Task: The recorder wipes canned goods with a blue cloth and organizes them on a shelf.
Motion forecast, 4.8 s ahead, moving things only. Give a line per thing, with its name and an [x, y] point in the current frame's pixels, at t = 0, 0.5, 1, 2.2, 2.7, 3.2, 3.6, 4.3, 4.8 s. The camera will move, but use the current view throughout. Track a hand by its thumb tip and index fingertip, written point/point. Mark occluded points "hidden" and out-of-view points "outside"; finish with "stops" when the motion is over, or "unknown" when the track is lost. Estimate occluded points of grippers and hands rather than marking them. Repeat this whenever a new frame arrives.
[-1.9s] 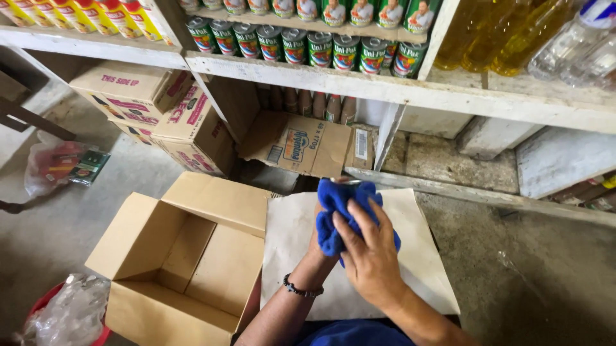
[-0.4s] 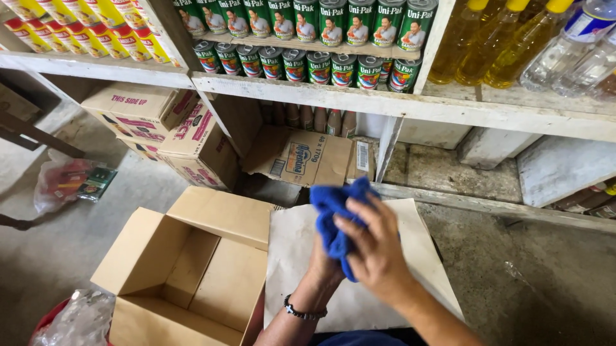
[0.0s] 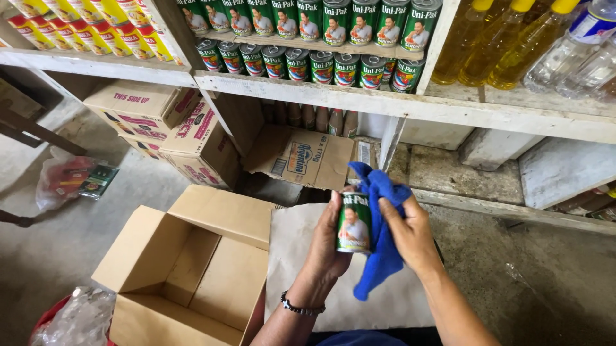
green Uni-Pak sardine can: [354, 222] [357, 222] [332, 209] [339, 211] [361, 237] [359, 242] [355, 245] [357, 216] [345, 211]
blue cloth: [383, 229] [376, 221] [377, 232] [366, 246] [417, 225] [375, 233] [369, 229] [376, 243] [394, 228]
left hand: [332, 193]/[357, 190] [329, 190]/[352, 184] [314, 192]/[328, 191] [331, 200]/[337, 191] [375, 254]/[368, 213] [375, 249]/[375, 220] [366, 247]/[370, 224] [364, 225]/[354, 192] [366, 218]/[348, 189]
right hand: [378, 204]/[376, 190] [371, 201]/[375, 180] [392, 213]/[384, 194] [363, 249]/[374, 221] [428, 227]/[428, 202] [370, 239]/[367, 209] [365, 242]/[361, 214] [383, 231]/[380, 204] [406, 219]/[408, 194]

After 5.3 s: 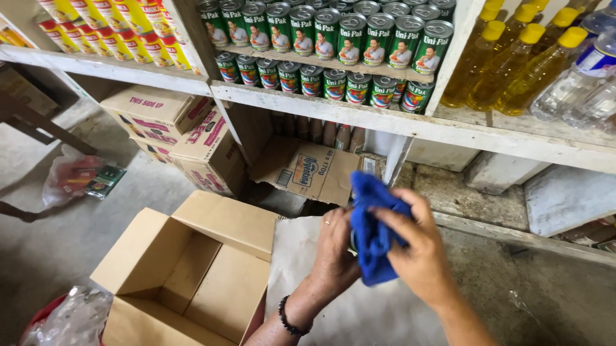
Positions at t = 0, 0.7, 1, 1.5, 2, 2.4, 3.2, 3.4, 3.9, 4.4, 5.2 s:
green Uni-Pak sardine can: [353, 239] [352, 225] [352, 226] [337, 218] [350, 220] [333, 214] [349, 226] [350, 230] [358, 231] [356, 227] [357, 232]
blue cloth: [375, 226] [376, 231] [409, 209] [345, 234] [370, 239] [365, 260] [391, 224] [369, 222] [381, 232] [377, 233] [384, 228]
left hand: [373, 240]/[368, 212] [373, 239]/[357, 207] [331, 205]/[357, 198] [322, 206]/[345, 201] [334, 215]/[360, 218] [298, 196]/[331, 188] [321, 203]/[348, 200] [325, 208]/[358, 197] [334, 214]/[355, 198] [341, 214]/[350, 200] [331, 212]/[345, 192]
right hand: [373, 235]/[373, 210] [380, 234]/[383, 212] [419, 207]/[427, 182] [345, 253]/[342, 226] [375, 224]/[370, 210] [375, 250]/[374, 232] [388, 230]/[397, 206] [362, 231]/[367, 205] [382, 215]/[378, 213] [376, 218]/[374, 207] [384, 219]/[385, 208]

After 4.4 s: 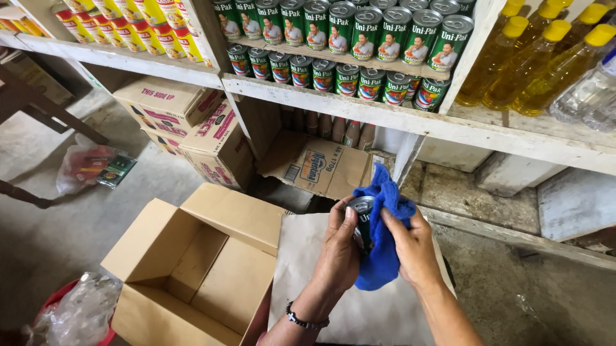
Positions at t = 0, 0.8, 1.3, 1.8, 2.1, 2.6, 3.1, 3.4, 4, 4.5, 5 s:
green Uni-Pak sardine can: [364, 224] [365, 229] [366, 228] [366, 229] [366, 228] [366, 229] [370, 235] [364, 230] [371, 239] [360, 231] [367, 239]
blue cloth: [385, 231] [392, 226] [389, 230] [390, 230] [390, 230] [390, 231] [406, 227] [387, 234] [387, 244] [378, 235] [387, 238]
left hand: [350, 211]/[359, 197] [340, 207]/[355, 189] [369, 225]/[362, 194] [370, 226]/[361, 195] [369, 226]/[363, 196] [371, 224]/[362, 196] [350, 214]/[373, 207] [350, 215]/[368, 206] [352, 218]/[372, 211] [349, 214]/[364, 207] [343, 209]/[371, 214]
right hand: [385, 216]/[383, 205] [393, 217]/[395, 207] [384, 230]/[392, 208] [384, 230]/[393, 208] [384, 230]/[393, 208] [383, 230]/[390, 211] [409, 216]/[423, 195] [380, 234]/[394, 211] [393, 215]/[388, 203] [374, 224]/[377, 212] [388, 217]/[391, 203]

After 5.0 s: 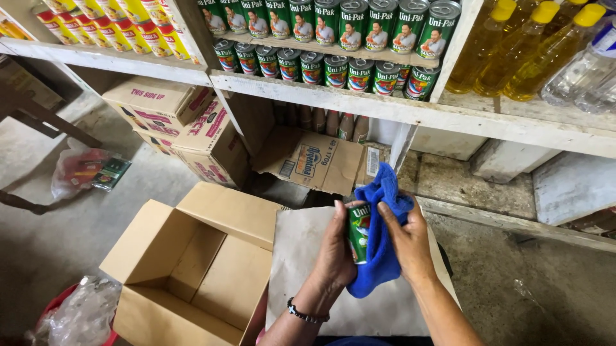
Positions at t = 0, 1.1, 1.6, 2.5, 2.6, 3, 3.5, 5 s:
green Uni-Pak sardine can: [361, 233] [357, 228] [363, 235] [360, 236] [359, 236] [359, 238] [351, 235] [346, 211]
blue cloth: [382, 231] [381, 225] [382, 238] [383, 244] [384, 244] [380, 243] [369, 245] [371, 226]
left hand: [336, 204]/[365, 207] [334, 204]/[359, 197] [346, 210]/[365, 206] [336, 207]/[365, 208] [333, 209]/[362, 214] [338, 208]/[367, 212] [336, 210]/[366, 212] [344, 205]/[349, 209]
right hand: [382, 209]/[385, 195] [370, 234]/[381, 204] [386, 216]/[378, 205] [385, 214]/[378, 206] [384, 215]/[378, 208] [379, 222]/[375, 215] [361, 240]/[373, 212] [357, 244]/[367, 213]

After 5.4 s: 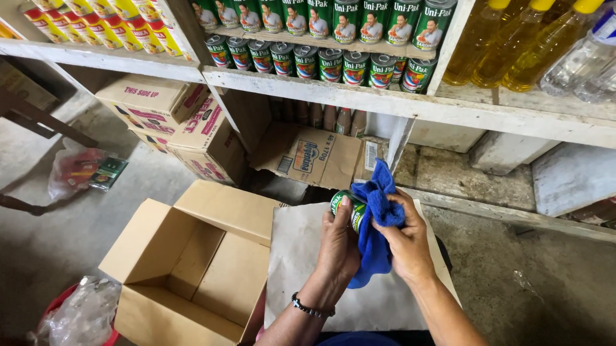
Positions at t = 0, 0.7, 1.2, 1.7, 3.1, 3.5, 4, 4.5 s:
green Uni-Pak sardine can: [349, 210] [352, 209] [349, 208] [339, 200] [358, 220] [355, 219] [350, 218] [366, 230]
blue cloth: [377, 221] [382, 218] [395, 223] [360, 229] [429, 211] [361, 209] [371, 215] [384, 206]
left hand: [346, 196]/[343, 205] [345, 201]/[344, 203] [325, 192]/[344, 191] [330, 196]/[343, 201] [329, 192]/[355, 180] [343, 205]/[370, 196] [329, 197]/[344, 184] [352, 209]/[369, 199]
right hand: [366, 223]/[380, 202] [381, 220]/[391, 199] [393, 230]/[402, 208] [343, 258]/[345, 236] [435, 215]/[450, 191] [350, 228]/[358, 197] [366, 218]/[377, 184] [380, 218]/[387, 189]

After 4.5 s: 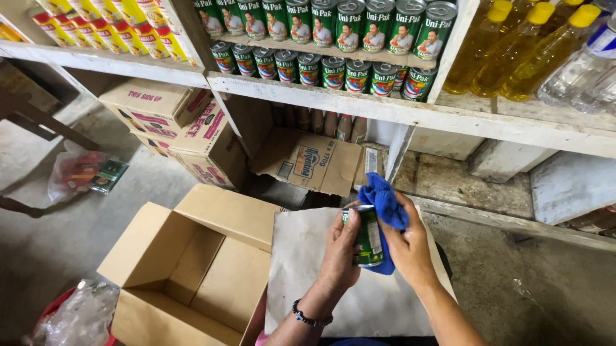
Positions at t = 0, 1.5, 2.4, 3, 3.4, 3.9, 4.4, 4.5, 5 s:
green Uni-Pak sardine can: [365, 235] [349, 232] [365, 242] [353, 230] [359, 237] [357, 233] [348, 227] [350, 226] [345, 233]
blue cloth: [383, 211] [361, 217] [372, 217] [352, 256] [382, 226] [386, 233] [356, 255] [356, 249] [366, 244]
left hand: [351, 214]/[368, 205] [331, 208]/[356, 207] [346, 212]/[365, 219] [333, 206]/[357, 222] [341, 203]/[367, 219] [336, 201]/[365, 215] [326, 202]/[351, 217] [331, 203]/[356, 219] [325, 207]/[352, 216]
right hand: [378, 223]/[386, 194] [353, 223]/[350, 208] [369, 232]/[368, 210] [345, 275]/[350, 251] [376, 223]/[377, 204] [379, 224]/[387, 200] [349, 270]/[350, 244] [352, 263]/[354, 239] [360, 242]/[360, 220]

